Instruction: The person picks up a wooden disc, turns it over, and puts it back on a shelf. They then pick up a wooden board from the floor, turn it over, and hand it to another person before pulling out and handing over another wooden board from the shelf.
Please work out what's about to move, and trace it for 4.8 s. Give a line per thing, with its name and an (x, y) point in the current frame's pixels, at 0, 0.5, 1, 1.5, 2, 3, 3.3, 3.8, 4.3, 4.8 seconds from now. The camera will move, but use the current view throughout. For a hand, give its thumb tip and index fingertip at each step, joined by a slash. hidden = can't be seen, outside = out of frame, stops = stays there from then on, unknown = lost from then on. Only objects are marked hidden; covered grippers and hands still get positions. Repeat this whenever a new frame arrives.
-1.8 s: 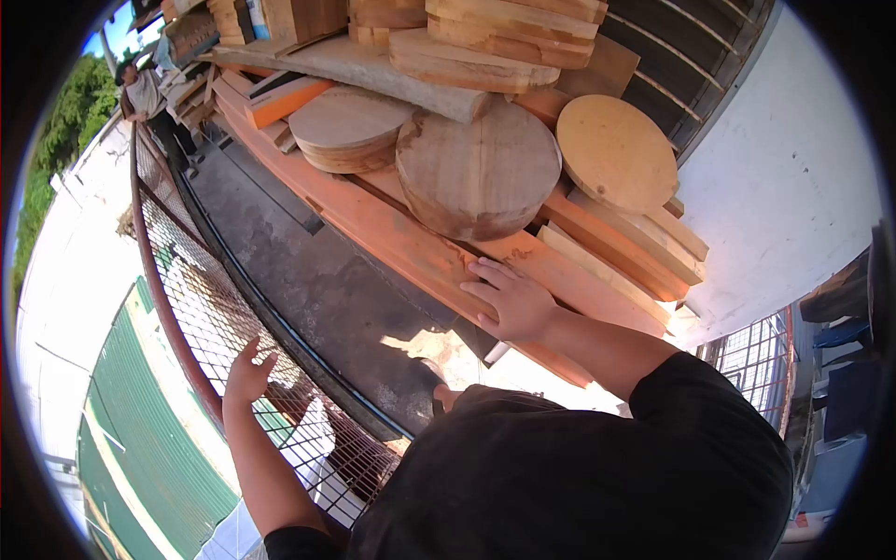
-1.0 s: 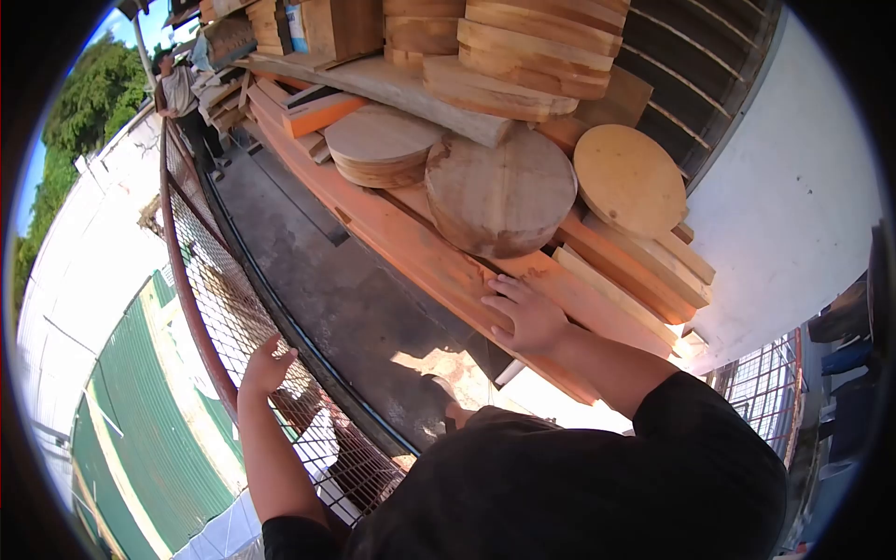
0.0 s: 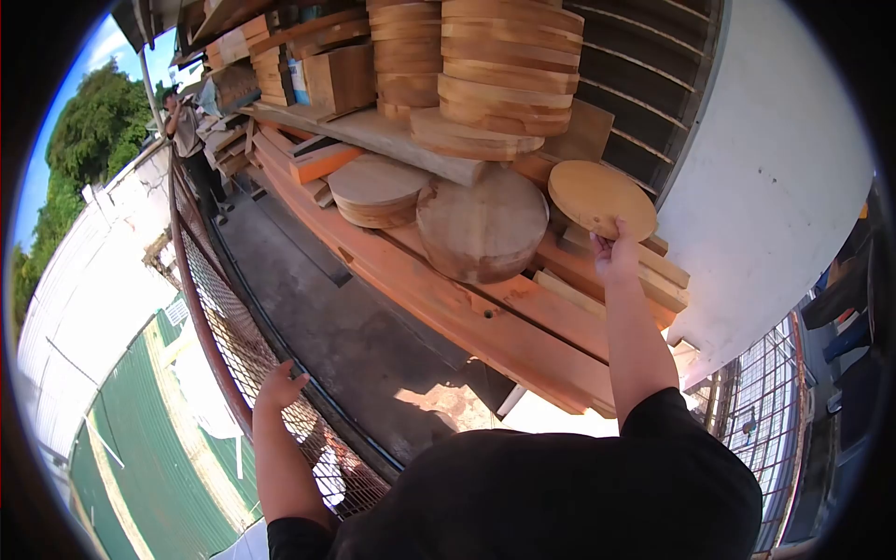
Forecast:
light tan wooden disc: (602, 200) (618, 159) (509, 196) (522, 207) (517, 196) (545, 189) (547, 190) (549, 189) stops
right hand: (618, 217)/(612, 218) (622, 226)/(619, 217) (573, 252)/(598, 216) (561, 264)/(590, 228) (570, 256)/(580, 224) (551, 257)/(555, 248) stops

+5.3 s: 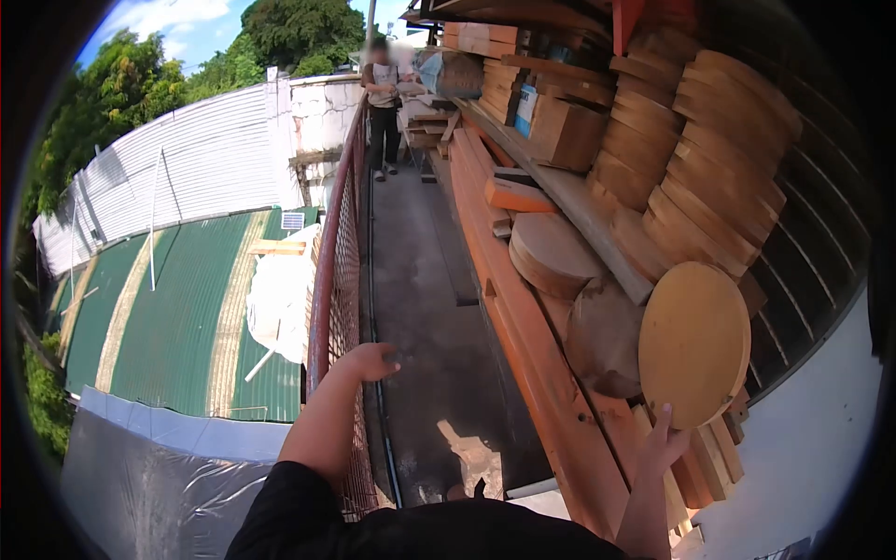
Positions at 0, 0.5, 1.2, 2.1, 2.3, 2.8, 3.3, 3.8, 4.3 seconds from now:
light tan wooden disc: (694, 344) (709, 362) (725, 359) (704, 348) stops
left hand: (398, 369)/(385, 346) (399, 370)/(391, 345) (399, 370)/(389, 348) (396, 369)/(384, 348) (398, 369)/(385, 346) (394, 348)/(385, 325) (405, 314)/(399, 288) (347, 277)/(328, 253) (346, 275)/(330, 250)
right hand: (668, 404)/(670, 398) (678, 413)/(678, 406) (732, 385)/(720, 378) (541, 428)/(545, 405) (600, 373)/(605, 357) (614, 345)/(614, 336) (609, 306)/(615, 305) (585, 294)/(595, 294) (611, 313)/(618, 313)

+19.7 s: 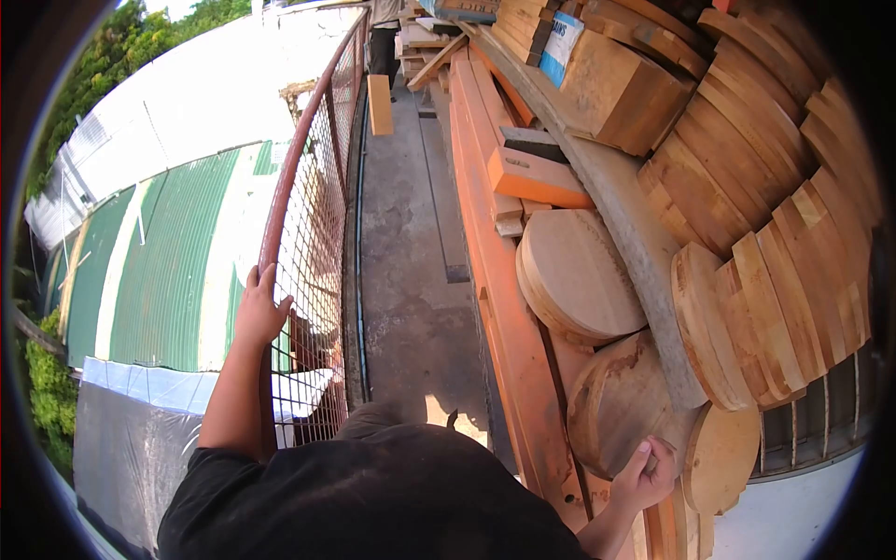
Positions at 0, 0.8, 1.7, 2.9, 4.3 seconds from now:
narrow wooden slat: (437, 63) (437, 63) (437, 63) (437, 63) (438, 30)
right hand: (650, 444)/(652, 439) (645, 441)/(647, 437) (644, 431)/(646, 432) (362, 139)/(370, 139) (429, 26)/(423, 32)

